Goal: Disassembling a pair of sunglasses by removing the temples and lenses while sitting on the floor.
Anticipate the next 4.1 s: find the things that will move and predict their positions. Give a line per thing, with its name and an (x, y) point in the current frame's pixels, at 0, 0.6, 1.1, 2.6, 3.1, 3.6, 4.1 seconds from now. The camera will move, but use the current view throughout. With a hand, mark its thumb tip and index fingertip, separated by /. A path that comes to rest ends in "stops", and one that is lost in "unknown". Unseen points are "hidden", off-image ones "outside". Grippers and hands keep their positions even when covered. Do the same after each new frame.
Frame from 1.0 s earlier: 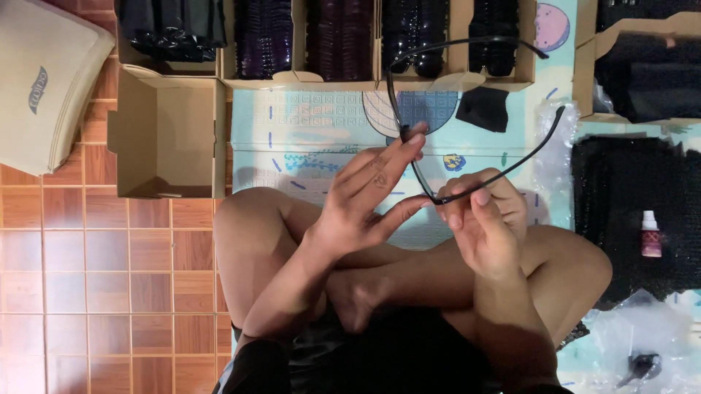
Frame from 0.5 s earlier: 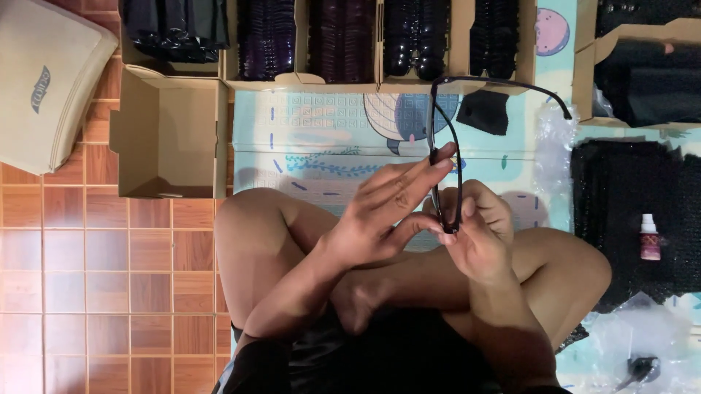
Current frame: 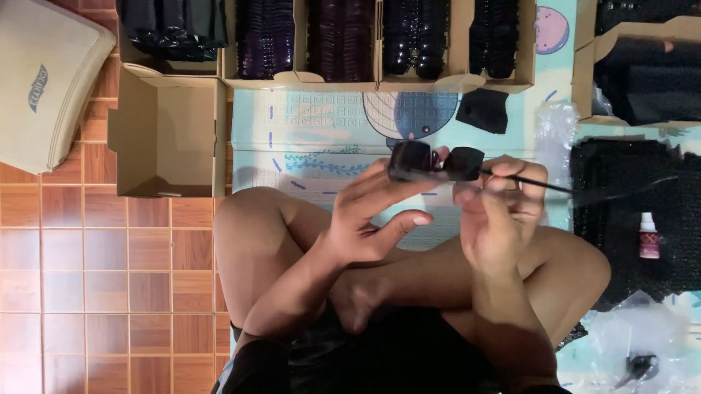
black sunglasses: (436, 164) (429, 190) (437, 204) (409, 162) (414, 156) (419, 157) (428, 161)
left hand: (433, 218)/(435, 182) (448, 229)/(457, 212) (444, 228)/(449, 217) (401, 156)/(395, 122) (424, 165)/(409, 132) (428, 171)/(417, 138) (431, 178)/(430, 147)
right hand: (497, 178)/(504, 176) (425, 161)/(425, 168) (490, 157)/(456, 168) (450, 168)/(436, 156) (464, 168)/(459, 136) (433, 176)/(426, 149) (452, 168)/(439, 142)

